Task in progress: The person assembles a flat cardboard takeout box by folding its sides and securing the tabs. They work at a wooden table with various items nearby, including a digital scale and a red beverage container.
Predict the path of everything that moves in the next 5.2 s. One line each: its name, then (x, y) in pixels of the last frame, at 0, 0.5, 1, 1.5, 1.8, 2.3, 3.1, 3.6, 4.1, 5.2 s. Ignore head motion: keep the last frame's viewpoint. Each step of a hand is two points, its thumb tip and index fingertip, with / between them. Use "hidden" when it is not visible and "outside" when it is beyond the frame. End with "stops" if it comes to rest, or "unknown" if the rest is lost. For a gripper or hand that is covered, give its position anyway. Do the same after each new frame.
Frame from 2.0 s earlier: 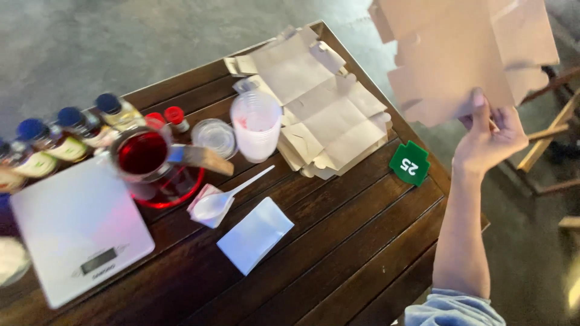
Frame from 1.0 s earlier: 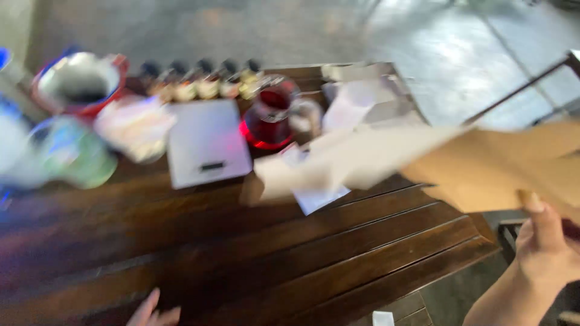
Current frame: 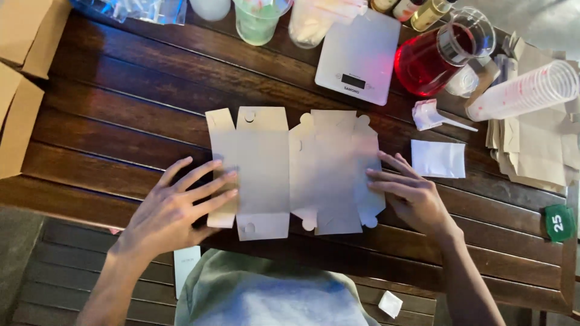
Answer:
flat cardboard takeout box blank: (297, 172) (332, 177) (326, 170) (314, 165) (267, 173) (221, 153) (215, 143) (227, 152) (245, 141) (240, 157)
left hand: (223, 220)/(236, 193) (268, 230)/(275, 205) (268, 212)/(275, 184) (263, 231)/(277, 196) (254, 256)/(246, 217) (278, 220)/(245, 188) (301, 166)/(264, 173) (298, 165)/(291, 177) (308, 165)/(305, 171) (313, 182)/(311, 172)
right hand: (381, 192)/(370, 187) (377, 210)/(361, 204) (272, 242)/(277, 221) (278, 250)/(272, 232) (278, 259)/(268, 249) (319, 195)/(285, 196) (313, 162)/(309, 155) (318, 153)/(315, 144) (327, 149)/(320, 142) (325, 157)/(318, 146)

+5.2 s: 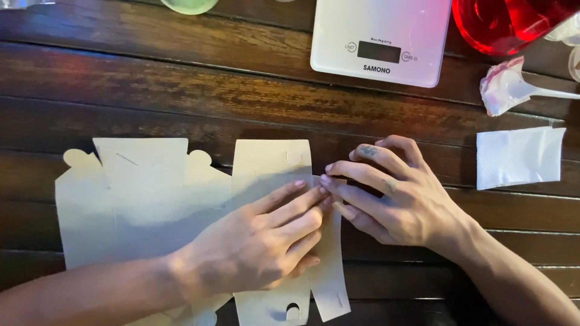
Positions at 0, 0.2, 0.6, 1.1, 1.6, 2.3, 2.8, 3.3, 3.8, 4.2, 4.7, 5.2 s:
flat cardboard takeout box blank: (199, 228) (201, 230) (203, 245) (211, 244) (214, 246) (213, 244) (215, 249) (212, 248) (210, 241) (211, 242) (215, 242) (214, 248)
left hand: (323, 252)/(319, 224) (323, 254)/(329, 218) (329, 259)/(333, 228) (334, 262)/(342, 226) (332, 262)/(343, 230) (333, 265)/(344, 238) (331, 264)/(345, 235) (331, 261)/(337, 240) (327, 261)/(337, 237) (327, 261)/(341, 235) (322, 275)/(340, 239) outside/(354, 239)
right hand: (338, 199)/(325, 181) (345, 199)/(337, 190) (333, 209)/(327, 189) (348, 202)/(346, 196) (344, 209)/(342, 194) (344, 222)/(337, 196) (343, 223)/(336, 193) (356, 221)/(347, 201) (349, 225)/(345, 199) (340, 228)/(335, 193) (348, 229)/(358, 209) (342, 211)/(336, 154)

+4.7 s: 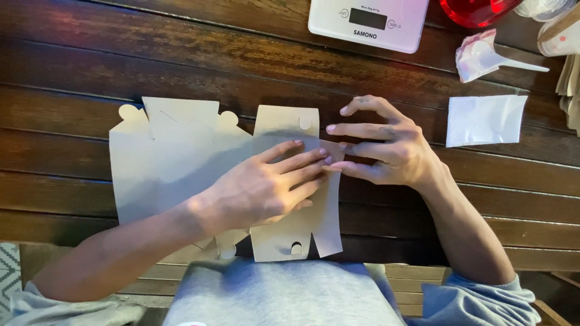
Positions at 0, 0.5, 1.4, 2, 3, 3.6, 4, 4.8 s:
flat cardboard takeout box blank: (225, 174) (224, 178) (231, 186) (229, 189) (233, 177) stops
left hand: (309, 205)/(325, 179) (305, 247)/(336, 178) (327, 236)/(344, 172) (315, 213)/(328, 190) (316, 167)/(317, 161) (313, 178)/(315, 171) (314, 176)/(333, 146) (326, 189)/(336, 147)
right hand: (330, 166)/(339, 152) (326, 151)/(324, 106) (333, 176)/(323, 132) (329, 192)/(314, 152) (333, 149)/(334, 139) (342, 149)/(341, 138) (342, 146)/(334, 135) (336, 177)/(325, 127)

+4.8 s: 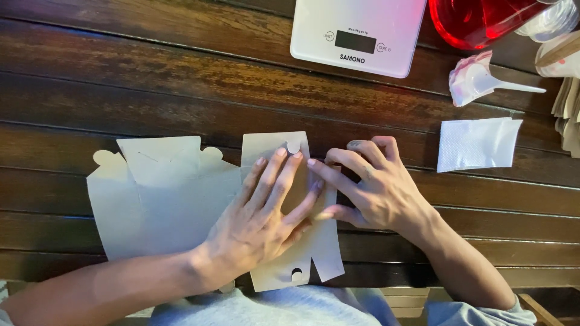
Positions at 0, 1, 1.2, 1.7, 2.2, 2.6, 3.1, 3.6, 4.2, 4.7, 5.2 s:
right hand: (323, 215)/(311, 160) (333, 230)/(340, 169) (339, 232)/(343, 167) (313, 238)/(322, 169) (332, 223)/(347, 166) (319, 226)/(317, 165) (332, 221)/(339, 166) (322, 226)/(331, 167) (318, 227)/(316, 165) (333, 224)/(339, 166) (323, 226)/(324, 169)

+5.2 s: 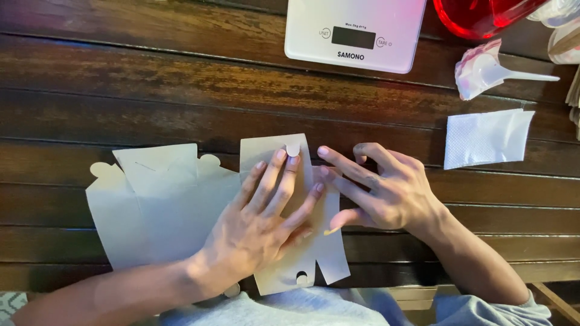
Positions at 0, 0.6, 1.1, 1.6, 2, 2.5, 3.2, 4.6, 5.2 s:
flat cardboard takeout box blank: (215, 220) (213, 219) (215, 218) (211, 217) (214, 214) (216, 214) (217, 200) (219, 190) (223, 184)
left hand: (317, 228)/(325, 183) (315, 228)/(325, 185) (317, 228)/(325, 185) (317, 228)/(324, 183) (315, 227)/(323, 185) (314, 229)/(324, 189) (320, 208)/(330, 169) (327, 202)/(331, 155) (320, 194)/(331, 155)
right hand: (326, 229)/(326, 170) (326, 228)/(330, 168) (324, 229)/(333, 169) (316, 236)/(312, 164) (322, 244)/(323, 167) (335, 245)/(332, 165) (334, 207)/(330, 147) (328, 196)/(324, 148) (349, 176)/(341, 141)

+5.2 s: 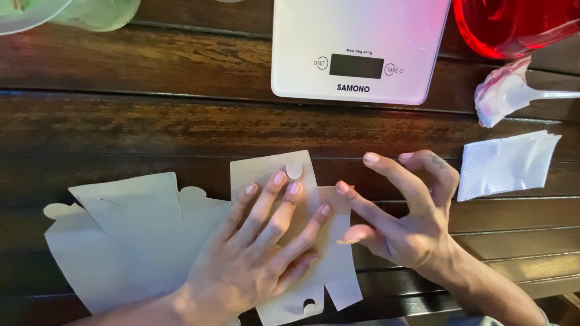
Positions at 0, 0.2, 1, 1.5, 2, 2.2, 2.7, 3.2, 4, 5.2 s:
flat cardboard takeout box blank: (199, 255) (199, 255) (207, 250) (203, 265) (202, 279) (202, 279) (202, 282) (201, 280) (200, 276) (201, 282)
left hand: (317, 254)/(327, 208) (318, 251)/(328, 208) (322, 254)/(327, 211) (314, 256)/(327, 217) (317, 265)/(326, 225) stops
right hand: (349, 240)/(338, 188) (359, 238)/(349, 187) outside (399, 229)/(421, 231) (341, 238)/(325, 195) (339, 251)/(326, 196) (351, 259)/(347, 205) (339, 274)/(326, 203) (333, 271)/(319, 198) (338, 278)/(325, 207)

